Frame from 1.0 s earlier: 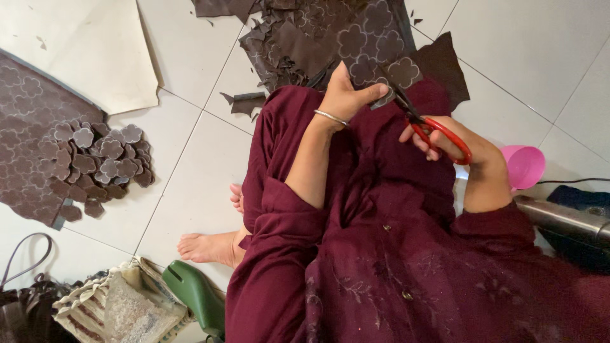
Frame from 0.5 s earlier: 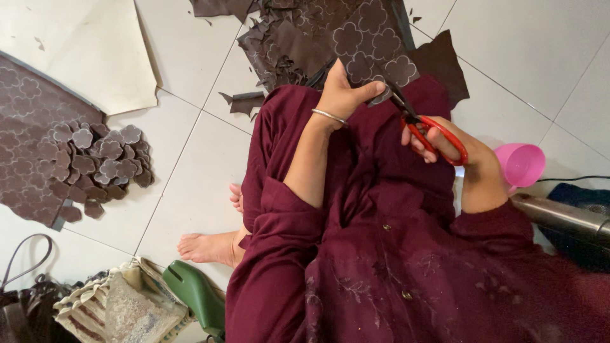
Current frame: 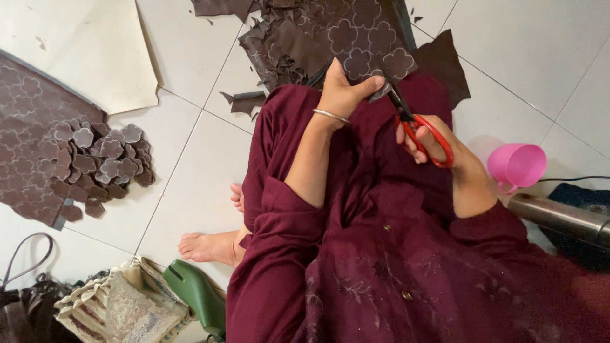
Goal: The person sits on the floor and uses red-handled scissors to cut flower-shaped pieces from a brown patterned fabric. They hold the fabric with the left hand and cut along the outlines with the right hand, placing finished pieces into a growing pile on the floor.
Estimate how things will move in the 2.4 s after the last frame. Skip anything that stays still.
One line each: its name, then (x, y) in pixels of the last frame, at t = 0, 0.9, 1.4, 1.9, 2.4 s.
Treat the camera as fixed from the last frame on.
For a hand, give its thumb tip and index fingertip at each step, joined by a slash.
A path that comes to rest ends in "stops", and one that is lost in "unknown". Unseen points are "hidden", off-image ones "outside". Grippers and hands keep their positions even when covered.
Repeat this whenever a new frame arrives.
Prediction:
red-handled scissors: (404, 112) (400, 111) (400, 112) (396, 114) (414, 95)
left hand: (379, 80)/(367, 52) (380, 77)/(367, 50) (379, 76)/(367, 51) (372, 70)/(359, 43) (357, 60)/(362, 47)
right hand: (425, 129)/(403, 142) (414, 133)/(397, 139) (412, 131)/(397, 140) (410, 130)/(384, 133) (403, 114)/(393, 107)

